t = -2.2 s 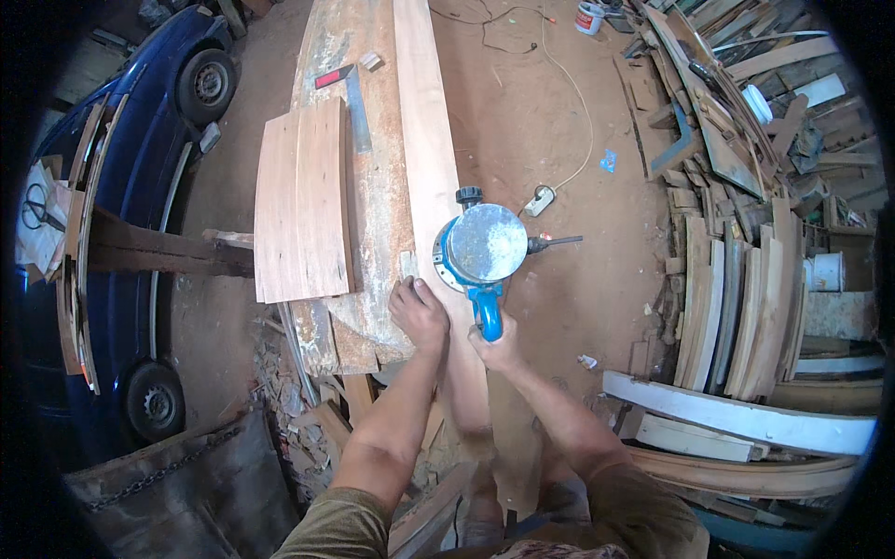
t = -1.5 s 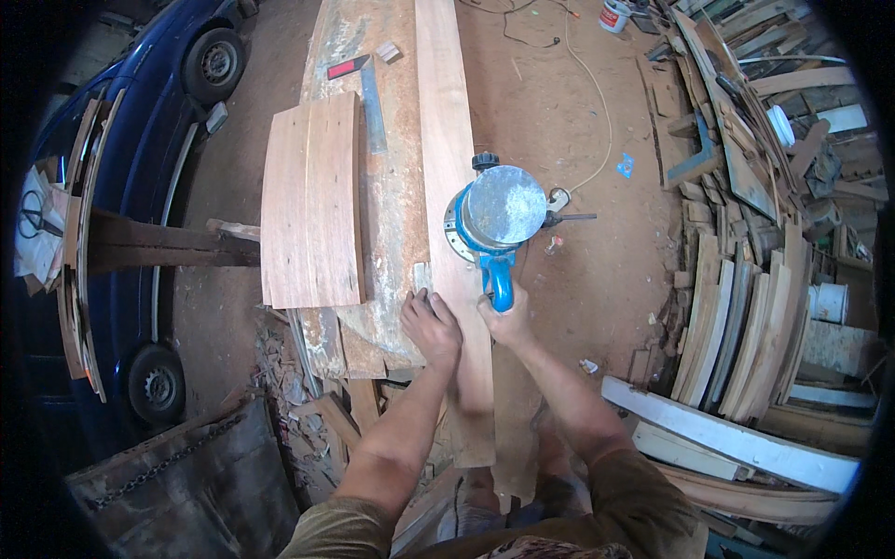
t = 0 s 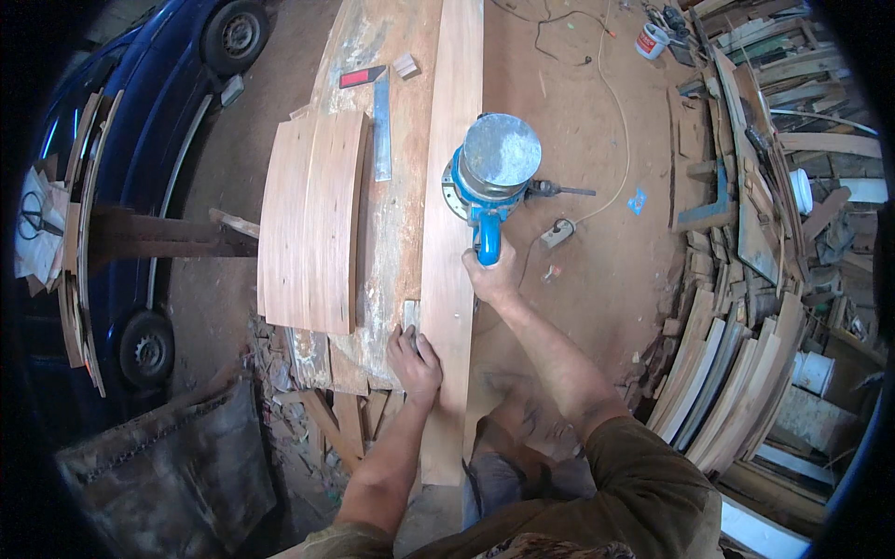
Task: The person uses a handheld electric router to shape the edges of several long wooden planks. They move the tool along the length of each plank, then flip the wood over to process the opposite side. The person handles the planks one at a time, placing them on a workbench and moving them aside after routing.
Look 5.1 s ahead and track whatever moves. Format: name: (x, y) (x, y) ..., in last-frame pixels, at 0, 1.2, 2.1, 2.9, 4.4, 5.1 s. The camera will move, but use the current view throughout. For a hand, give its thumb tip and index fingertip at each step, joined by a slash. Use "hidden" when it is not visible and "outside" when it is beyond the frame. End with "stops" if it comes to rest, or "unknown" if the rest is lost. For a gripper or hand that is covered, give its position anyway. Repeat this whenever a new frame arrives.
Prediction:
blue and silver electric router: (494, 168) (493, 126) (495, 92) (496, 52) (499, 4) outside
long plank with one white face: (450, 238) (448, 199) (450, 197) (455, 199) (467, 174) (457, 120)
left hand: (420, 339)/(410, 330) (430, 185)/(428, 200) (434, 184)/(427, 202) (434, 181)/(431, 203) (435, 194)/(431, 205) (421, 87)/(392, 91)
right hand: (468, 251)/(476, 249) (472, 202)/(478, 198) (472, 160)/(479, 157) (477, 116)/(482, 113) (480, 57)/(484, 54) (481, 33)/(486, 35)

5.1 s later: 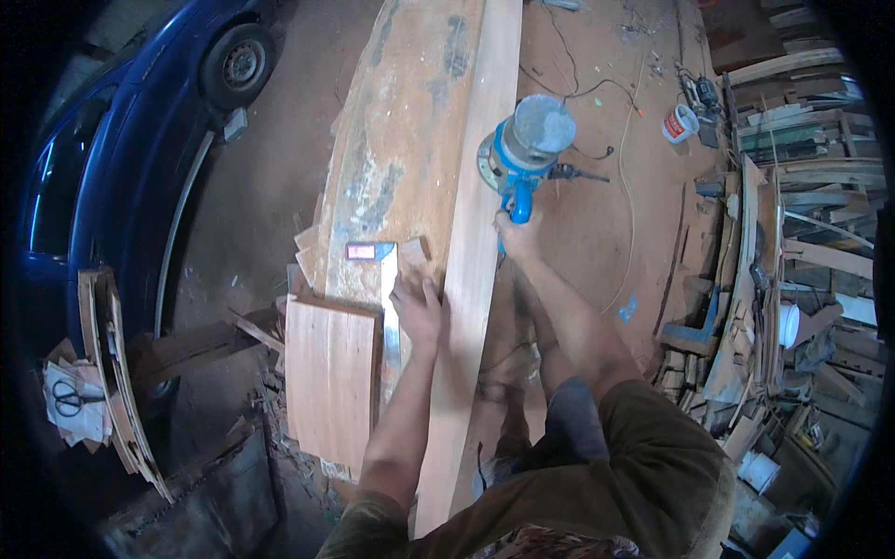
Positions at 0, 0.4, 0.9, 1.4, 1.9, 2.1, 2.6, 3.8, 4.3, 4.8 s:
blue and silver electric router: (529, 147) (522, 136) (519, 110) (528, 92) (518, 80) (512, 68) (512, 53) (518, 22) (512, 6) outside
long plank with one white face: (475, 238) (475, 238) (475, 238) (475, 238) (444, 212) (435, 210) (437, 187) (446, 152) (428, 161) (423, 167)
small wooden block: (413, 253) (391, 270) hidden hidden hidden hidden hidden hidden hidden hidden
left hand: (429, 284)/(399, 276) (383, 267)/(378, 266) (302, 248)/(288, 245) (446, 85)/(450, 94) (452, 85)/(460, 100) (449, 89)/(453, 104) (460, 85)/(456, 105) (472, 87)/(463, 103) (471, 83)/(461, 105) (470, 83)/(455, 105)
right hand: (498, 212)/(504, 211) (493, 200)/(502, 198) (502, 171)/(510, 168) (500, 149)/(509, 146) (499, 125)/(507, 124) (498, 113)/(506, 110) (499, 94)/(507, 89) (506, 55)/(514, 59) (501, 38)/(508, 45) (501, 24)/(508, 31)

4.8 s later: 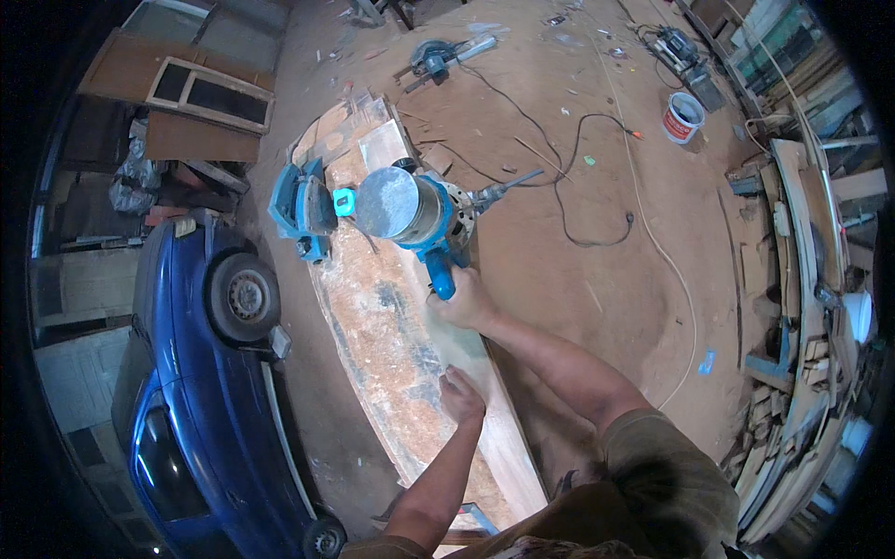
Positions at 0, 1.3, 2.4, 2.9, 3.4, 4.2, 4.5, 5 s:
blue and silver electric router: (413, 212) (399, 140) (381, 118) (383, 128) (553, 270) (736, 482) (774, 487) (817, 435)
long plank with one white face: (461, 349) (474, 310) (475, 311) (467, 317) (474, 357) (507, 487) stops
left hand: (451, 368)/(452, 373) (463, 368)/(463, 372) (466, 369)/(465, 374) (458, 366)/(459, 370) (455, 365)/(444, 366) (442, 558)/(423, 546) outside outside
right hand: (432, 293)/(447, 286) (424, 213)/(431, 206) (410, 176)/(413, 169) (401, 171)/(408, 162) (585, 300)/(587, 282) (737, 493)/(744, 477) (774, 496)/(778, 486) (819, 438)/(822, 434)

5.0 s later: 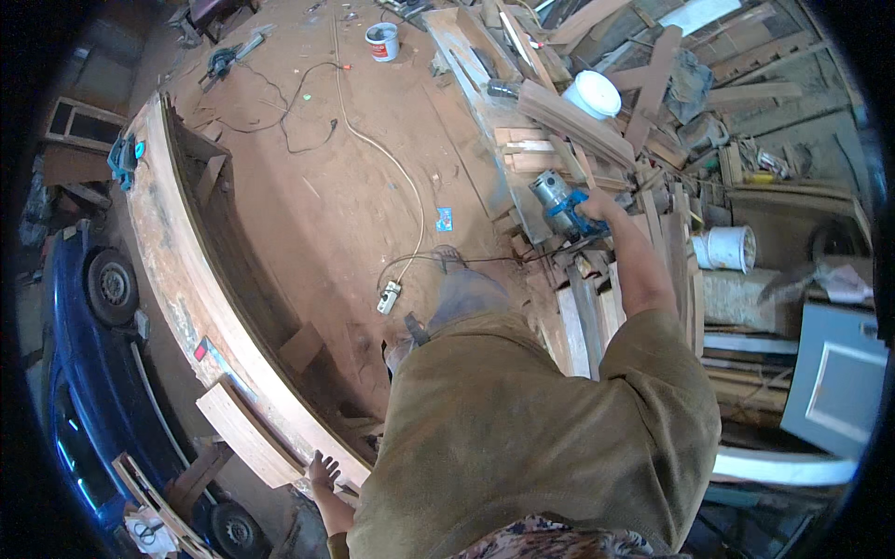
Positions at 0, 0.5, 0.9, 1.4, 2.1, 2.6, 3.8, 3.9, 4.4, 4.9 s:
blue and silver electric router: (562, 205) (565, 187) (566, 179) (589, 171) stops
long plank with one white face: (224, 324) (213, 309) (211, 296) (211, 296) (247, 341) (252, 407) (231, 337) (216, 328) (91, 326) (90, 451)
left hand: (312, 448)/(315, 450) (300, 398)/(301, 397) (353, 400)/(358, 401) (345, 409)/(336, 418) (346, 436)/(317, 447) (363, 491)/(385, 481) (353, 459)/(338, 466) (342, 451)/(329, 460) (267, 412)/(262, 417) unknown
right hand: (577, 212)/(586, 211) (591, 185)/(594, 169) (588, 165)/(595, 152) (458, 172)/(452, 171) (401, 278)/(410, 270) (249, 305)/(272, 299) (115, 285)/(131, 319) (95, 287)/(111, 320) unknown

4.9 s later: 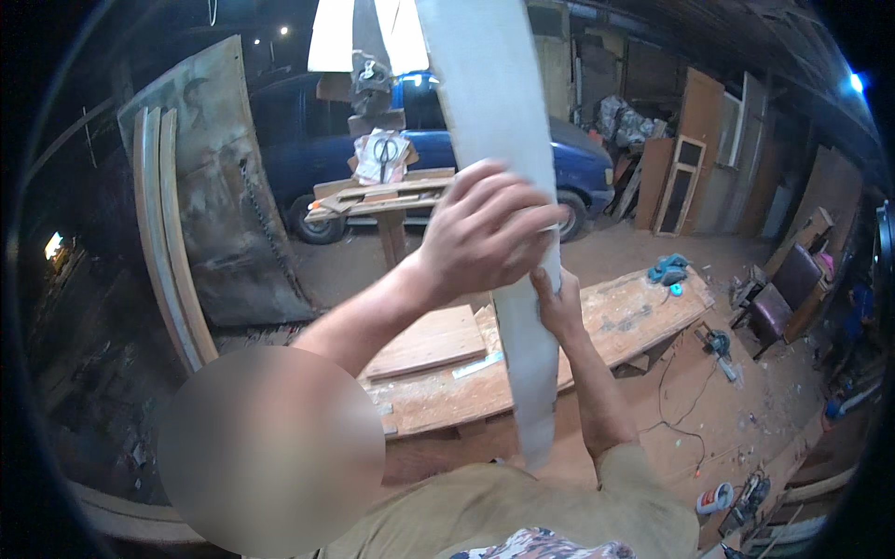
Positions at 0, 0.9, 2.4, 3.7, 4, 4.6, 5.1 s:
long plank with one white face: (506, 182) (580, 342) (480, 393) (477, 411) (333, 430) stops
left hand: (542, 235)/(546, 212) (527, 340)/(495, 351) (355, 445)/(362, 410) (384, 440)/(386, 418) (401, 491)/(402, 485) (396, 520)/(395, 505) (327, 509)/(323, 499)
right hand: (534, 270)/(531, 267) (559, 370)/(584, 373) (559, 382)/(548, 391) outside outside outside outside

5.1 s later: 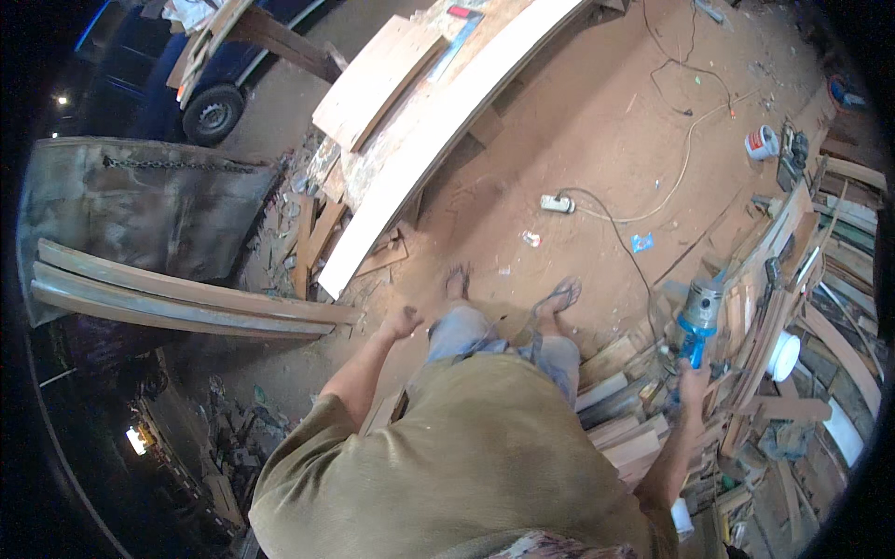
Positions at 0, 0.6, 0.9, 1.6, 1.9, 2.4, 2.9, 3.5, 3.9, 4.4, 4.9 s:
blue and silver electric router: (698, 316) (437, 313) (411, 366) (359, 412) (354, 370) (363, 339) (350, 323) (345, 309) (344, 303) (350, 295) (354, 271)
long plank with one white face: (441, 119) (441, 119) (441, 119) (441, 119) (441, 119) (441, 119) (441, 119) (441, 119) (441, 119) (407, 197) (425, 165)
left hand: (427, 313)/(417, 306) (446, 266)/(452, 275) (435, 322)/(426, 339) (374, 386)/(369, 384) (371, 340)/(363, 343) (389, 312)/(382, 304) (379, 299)/(373, 291) (373, 287)/(366, 281) (368, 277)/(366, 271) (346, 251)/(352, 240) (347, 254)/(357, 261)
right hand: (685, 360)/(687, 351) (443, 381)/(453, 363) (415, 434)/(421, 409) (357, 435)/(369, 436) (357, 405)/(365, 399) (347, 358)/(364, 352) (328, 335)/(342, 328) (323, 323)/(337, 313) (322, 317)/(330, 307) (320, 314)/(330, 305) (323, 297)/(337, 292)

